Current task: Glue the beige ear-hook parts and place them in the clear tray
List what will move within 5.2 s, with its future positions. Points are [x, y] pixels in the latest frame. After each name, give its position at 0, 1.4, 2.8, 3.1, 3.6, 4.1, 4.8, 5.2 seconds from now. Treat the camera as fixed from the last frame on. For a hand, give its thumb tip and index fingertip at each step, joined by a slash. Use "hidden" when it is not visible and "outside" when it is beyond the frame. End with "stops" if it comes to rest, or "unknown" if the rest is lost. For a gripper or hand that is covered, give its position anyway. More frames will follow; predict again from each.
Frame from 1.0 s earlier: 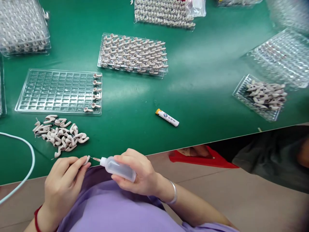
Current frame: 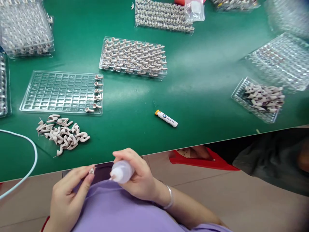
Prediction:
translucent glue bottle: [122, 172] [109, 178] [136, 153] [136, 153] [136, 152] [120, 158] [116, 164] [117, 157]
beige ear-hook part: [92, 171] [98, 168] [88, 101] stops
beige ear-hook part: hidden hidden hidden hidden [82, 122] [96, 163] [100, 172] [88, 159]
left hand: [91, 175]/[95, 169] [102, 170]/[104, 171] [84, 101]/[87, 102] [72, 123]/[82, 128] [83, 123]/[83, 126] [95, 165]/[102, 161] [95, 173]/[107, 169] [86, 164]/[89, 158]
right hand: [116, 174]/[114, 157] [111, 168]/[106, 169] [122, 156]/[130, 149] [122, 156]/[130, 149] [121, 155]/[129, 148] [107, 169]/[113, 152] [103, 179]/[108, 160] [111, 169]/[115, 148]

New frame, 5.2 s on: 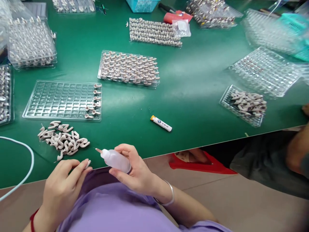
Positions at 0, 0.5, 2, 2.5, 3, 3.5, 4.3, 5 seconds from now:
translucent glue bottle: [116, 161] [116, 171] [111, 183] [105, 183] [105, 183] [123, 171] [135, 151] [135, 151]
beige ear-hook part: [88, 164] [86, 163] [95, 176] [95, 172] [95, 172] [97, 176] [86, 100] [90, 101]
left hand: [86, 169]/[90, 162] [87, 167]/[87, 161] [97, 181]/[100, 189] [98, 175]/[103, 175] [100, 175]/[104, 174] [99, 181]/[101, 182] [84, 98]/[88, 100] [88, 133]/[89, 133]
right hand: [111, 173]/[114, 152] [112, 177]/[109, 161] [109, 178]/[107, 170] [109, 176]/[102, 174] [109, 175]/[103, 173] [111, 174]/[116, 163] [122, 155]/[130, 145] [122, 155]/[129, 146]

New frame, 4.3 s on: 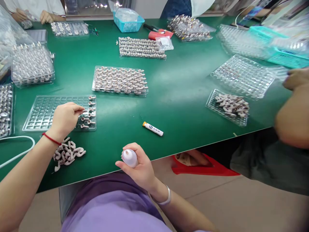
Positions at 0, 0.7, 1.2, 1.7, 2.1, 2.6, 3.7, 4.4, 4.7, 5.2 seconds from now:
translucent glue bottle: [129, 158] [130, 158] [129, 158] [129, 157] [117, 163] [115, 175] [118, 174] [114, 174] stops
beige ear-hook part: hidden hidden [85, 144] [87, 141] [98, 163] [100, 175] [102, 177] [86, 169] stops
beige ear-hook part: hidden hidden [86, 146] [100, 140] stops
beige ear-hook part: hidden hidden [88, 145] [102, 139] stops
left hand: [81, 111]/[85, 112] [85, 143]/[86, 143] [88, 147]/[87, 147] [86, 141]/[90, 140] [98, 164]/[99, 162] [102, 175]/[105, 180] [102, 178]/[107, 182] [84, 173]/[87, 168] stops
right hand: [117, 162]/[124, 153] [117, 162]/[124, 153] [117, 162]/[123, 154] [117, 161]/[123, 153] [104, 170]/[110, 157] [104, 180]/[107, 169] [105, 181]/[111, 167] [112, 183]/[111, 166] stops

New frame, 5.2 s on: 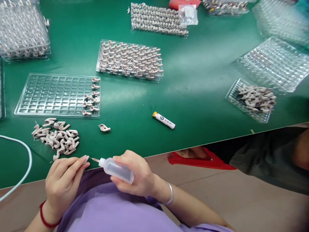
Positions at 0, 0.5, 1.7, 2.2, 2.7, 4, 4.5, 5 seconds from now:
translucent glue bottle: [117, 169] [118, 170] [106, 186] [106, 187] [106, 188] [111, 187] [102, 135] [100, 136]
beige ear-hook part: [86, 159] [86, 159] [96, 173] [96, 172] [96, 172] [101, 174] [88, 168] [58, 102]
left hand: [83, 163]/[86, 158] [83, 163]/[87, 158] [102, 174]/[101, 182] [101, 174]/[101, 182] [100, 175]/[101, 180] [103, 177]/[104, 178] [89, 170]/[90, 169] [59, 103]/[59, 101]
right hand: [115, 176]/[113, 161] [116, 177]/[115, 160] [108, 174]/[104, 176] [107, 175]/[103, 177] [107, 176]/[103, 177] [111, 175]/[109, 176] [106, 135]/[99, 132] [106, 138]/[96, 132]

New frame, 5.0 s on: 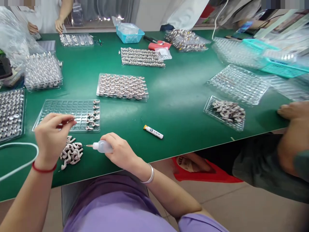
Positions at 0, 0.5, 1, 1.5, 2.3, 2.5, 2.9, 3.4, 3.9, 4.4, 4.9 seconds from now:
translucent glue bottle: [103, 147] [106, 148] [114, 147] [114, 161] [115, 165] [115, 165] [114, 167] [119, 167] [114, 169] [114, 166] [119, 172]
beige ear-hook part: [73, 121] [90, 108] [94, 110] stops
beige ear-hook part: hidden hidden [104, 146] [101, 169] [102, 174] [101, 174] [100, 177] [94, 176] [103, 185] [101, 182] [91, 169]
left hand: [74, 121]/[73, 119] [89, 108]/[92, 110] [108, 150]/[107, 147] [104, 172]/[104, 175] [103, 174]/[104, 180] [103, 176]/[105, 180] [100, 179]/[102, 181] [92, 178]/[95, 172] [100, 186]/[106, 180] [98, 182]/[103, 176] [91, 170]/[93, 165]
right hand: [108, 149]/[100, 143] [108, 152]/[101, 144] [105, 157]/[108, 145] [105, 171]/[107, 157] [106, 178]/[109, 161] [106, 178]/[108, 162] [105, 180]/[109, 163] [113, 179]/[114, 158] [107, 187]/[105, 165] [107, 184]/[108, 161] [116, 181]/[115, 163]

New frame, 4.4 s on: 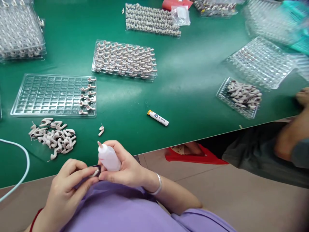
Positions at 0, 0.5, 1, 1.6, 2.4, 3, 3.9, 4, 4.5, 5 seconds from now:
translucent glue bottle: [109, 158] [115, 164] [113, 165] [113, 166] [105, 183] [104, 181] [99, 135] [102, 135] [121, 126] [116, 144]
beige ear-hook part: [95, 173] [84, 157] [84, 157] [84, 158] [93, 171] [94, 170] [78, 82] [79, 80] [83, 81] [83, 81]
beige ear-hook part: [101, 131] [101, 131] [101, 131] [101, 131] [101, 131] [101, 131] [102, 133] [102, 133] [102, 134] [94, 154]
left hand: [91, 175]/[96, 168] [83, 160]/[85, 156] [83, 160]/[85, 156] [84, 160]/[86, 155] [97, 173]/[100, 178] [97, 171]/[99, 175] [74, 82]/[77, 83] [75, 80]/[80, 81] [79, 89]/[84, 87] [94, 159]/[98, 154]
right hand: [101, 179]/[102, 152] [112, 172]/[111, 155] [111, 173]/[108, 155] [111, 172]/[108, 155] [105, 172]/[100, 171] [105, 171]/[101, 170] [101, 135]/[98, 133] [102, 134]/[99, 133] [104, 137]/[111, 128] [96, 158]/[104, 146]

